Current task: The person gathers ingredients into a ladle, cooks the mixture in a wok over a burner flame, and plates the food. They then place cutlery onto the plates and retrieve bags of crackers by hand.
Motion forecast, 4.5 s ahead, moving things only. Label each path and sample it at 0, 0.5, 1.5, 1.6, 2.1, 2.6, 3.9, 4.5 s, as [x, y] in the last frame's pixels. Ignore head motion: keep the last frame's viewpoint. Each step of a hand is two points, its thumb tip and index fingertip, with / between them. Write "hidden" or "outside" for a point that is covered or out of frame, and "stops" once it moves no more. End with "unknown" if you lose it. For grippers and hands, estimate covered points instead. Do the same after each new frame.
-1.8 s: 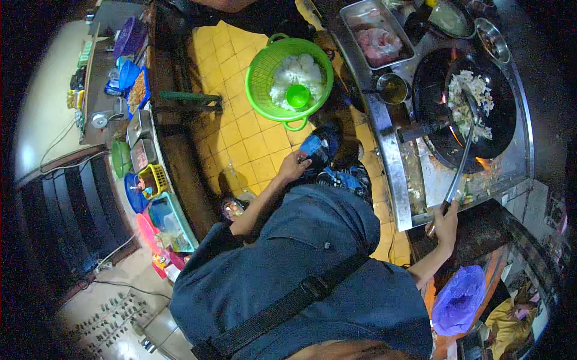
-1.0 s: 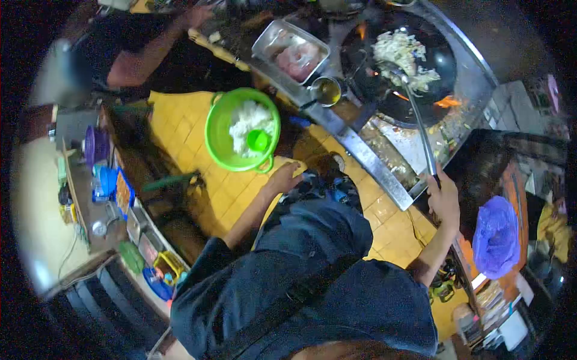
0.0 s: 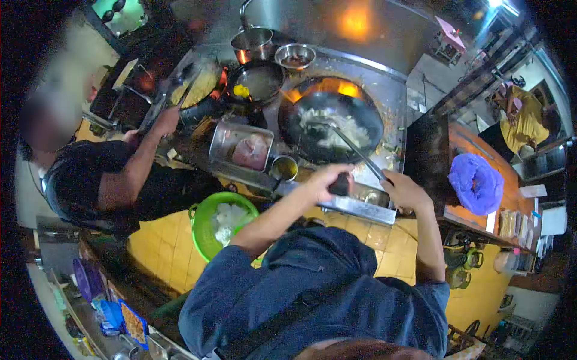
long metal ladle: [347, 142] [354, 149] [292, 146] [284, 159] [254, 248] outside outside outside
black wok: [332, 126] [332, 120] [330, 112] [330, 112] [330, 112] hidden hidden hidden
left hand: [350, 164]/[349, 168] [337, 165]/[337, 174] [320, 191]/[312, 186] [308, 203]/[301, 199] [299, 296]/[291, 293] outside outside outside
right hand: [384, 181]/[385, 171] [377, 189]/[382, 179] [340, 194]/[329, 185] [327, 205]/[318, 204] [338, 225]/[340, 223] [283, 305]/[278, 302] outside outside

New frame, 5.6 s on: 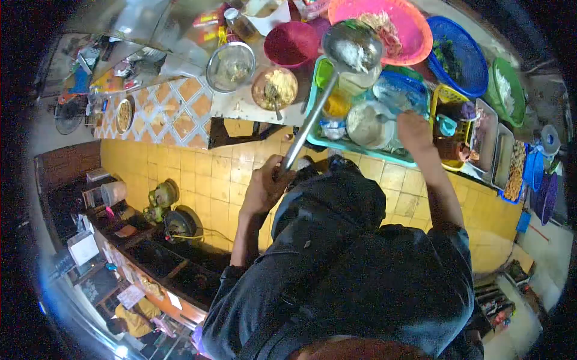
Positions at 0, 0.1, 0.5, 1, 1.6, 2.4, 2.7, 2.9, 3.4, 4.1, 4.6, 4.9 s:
long metal ladle: [325, 94] [311, 98] [285, 124] [300, 143] [301, 143] [303, 137] stops
small metal seasoning spoon: [388, 117] [382, 114] [373, 137] [381, 133] [376, 121] [378, 140] [375, 138] [373, 118] [369, 133] [368, 133] [371, 126] [368, 133]
left hand: [291, 171]/[285, 167] [283, 176]/[277, 173] [263, 197]/[258, 192] [265, 213]/[260, 206] [274, 212]/[267, 204] [274, 206]/[267, 198] stops
right hand: [404, 119]/[405, 121] [391, 123]/[392, 124] [380, 136]/[379, 133] [397, 134]/[394, 130] [383, 137]/[384, 133] [387, 139]/[387, 136] [392, 135]/[391, 133] [390, 125]/[390, 124] [380, 132]/[382, 132] stops

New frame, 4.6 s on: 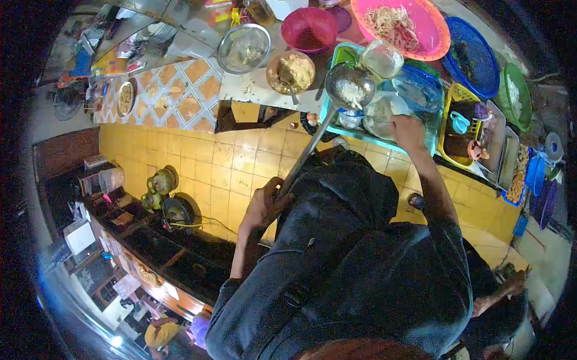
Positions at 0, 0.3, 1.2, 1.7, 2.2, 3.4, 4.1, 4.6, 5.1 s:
long metal ladle: [325, 124] [325, 124] [323, 129] [370, 113] [387, 120] [401, 122] [430, 102] [436, 112] [450, 131]
small metal seasoning spoon: [388, 117] [386, 124] [400, 124] hidden hidden hidden hidden hidden hidden
sauce bottle with orange cap: [474, 150] [474, 150] [474, 150] [483, 131] [478, 118] [472, 155] stops
sauce bottle with purple cap: [480, 112] [480, 112] [480, 112] [480, 112] [480, 112] [480, 112] [488, 104] [494, 103] [482, 120]
left hand: [292, 195]/[285, 187] [291, 194]/[284, 185] [282, 198]/[277, 191] [308, 181]/[308, 171] [329, 178]/[328, 158] [346, 168]/[345, 150] [389, 157]/[385, 142] [401, 164]/[396, 150] [417, 190]/[417, 183]
right hand: [395, 123]/[396, 124] [398, 124]/[399, 124] [465, 133]/[475, 141] [469, 127]/[495, 127] [459, 115]/[443, 83] [481, 152]/[483, 145] [477, 104]/[487, 91] [486, 98]/[487, 79] [474, 123]/[488, 110]

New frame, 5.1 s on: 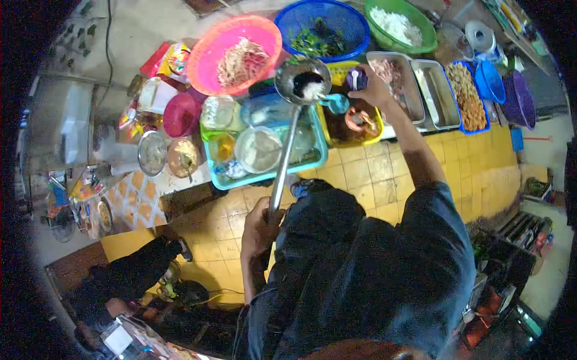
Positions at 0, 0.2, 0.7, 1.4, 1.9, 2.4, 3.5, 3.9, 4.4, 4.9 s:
long metal ladle: [291, 130] [303, 137] [349, 118] [287, 244] [249, 267] [245, 208] [455, 128] [454, 122] [460, 114] [467, 114]
metal tablespoon: hidden hidden hidden hidden hidden hidden hidden [443, 47] [473, 58] [485, 59]
left hand: [283, 209]/[280, 203] [304, 213]/[300, 207] [365, 194]/[357, 193] [355, 266]/[346, 267] [307, 287]/[301, 286] [283, 270]/[273, 265] [469, 190]/[460, 187] [468, 182]/[459, 178] [468, 174]/[456, 167] [472, 173]/[460, 167]
right hand: [349, 91]/[359, 64] [390, 97]/[395, 80] [439, 106]/[441, 97] [345, 207]/[329, 202] [248, 194]/[239, 185] [317, 126]/[307, 112] [437, 37]/[437, 37] [448, 43]/[447, 43] [483, 54]/[479, 57] [500, 62]/[495, 61]

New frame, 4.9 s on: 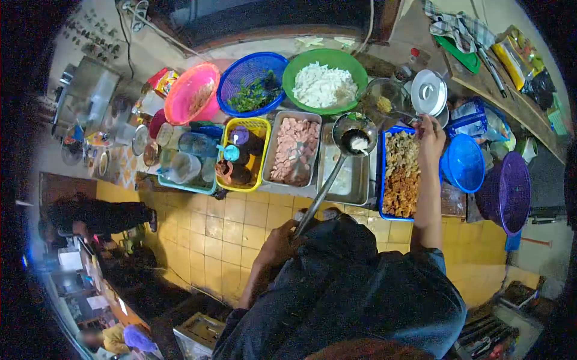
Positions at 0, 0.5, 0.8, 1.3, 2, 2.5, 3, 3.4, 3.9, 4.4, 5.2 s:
long metal ladle: [334, 175] [327, 182] [326, 176] [305, 178] [325, 172] [332, 166] [296, 175] [180, 226] [153, 306] outside outside
metal tablespoon: [398, 111] [374, 134] [387, 117] [375, 102] [392, 109] [392, 106] [391, 103] hidden hidden hidden hidden
left hand: [305, 237]/[299, 228] [305, 238]/[297, 227] [303, 239]/[297, 228] [290, 244]/[285, 234] [304, 237]/[297, 226] [309, 234]/[304, 222] [273, 234]/[271, 223] [205, 274]/[206, 260] [163, 296]/[164, 296] [216, 351]/[220, 348] [250, 336]/[251, 334]
right hand: [427, 113]/[421, 114] [395, 142]/[394, 137] [406, 111]/[407, 106] [381, 101]/[382, 92] [415, 105]/[412, 105] [414, 110]/[411, 109] [402, 109]/[406, 104] [246, 157]/[249, 146] [174, 302]/[175, 302] [169, 352]/[171, 354] outside

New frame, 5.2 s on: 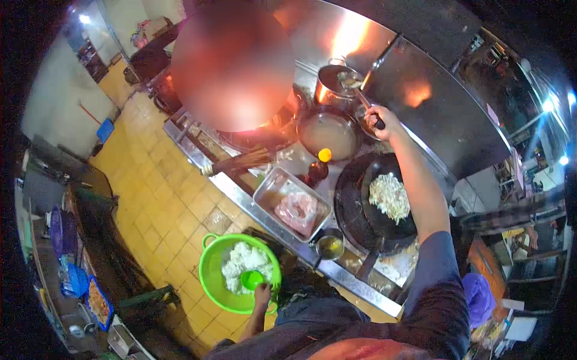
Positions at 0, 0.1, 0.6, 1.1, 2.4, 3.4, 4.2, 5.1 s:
long metal ladle: [362, 97] [358, 94] [349, 93] [355, 98] [411, 229] [412, 258] [434, 251] [407, 255]
black wok: [386, 198] [386, 198] [386, 198] [386, 198] [386, 198] [393, 225] [393, 209] [395, 197]
green plastic scoop cup: [252, 280] [253, 280] [253, 280] [251, 279] [273, 299] stops
left hand: [270, 282]/[269, 282] [269, 283]/[270, 284] [269, 284]/[270, 285] [265, 275]/[266, 275] [343, 277]/[342, 277] [404, 280]/[402, 283] [377, 277]/[374, 276] [376, 264]/[374, 261]
right hand: [369, 107]/[369, 107] [363, 98]/[363, 99] [355, 99]/[354, 99] [379, 108]/[377, 111] [405, 281]/[409, 275] [423, 307]/[428, 293] [428, 303]/[437, 289] [408, 296]/[414, 283]

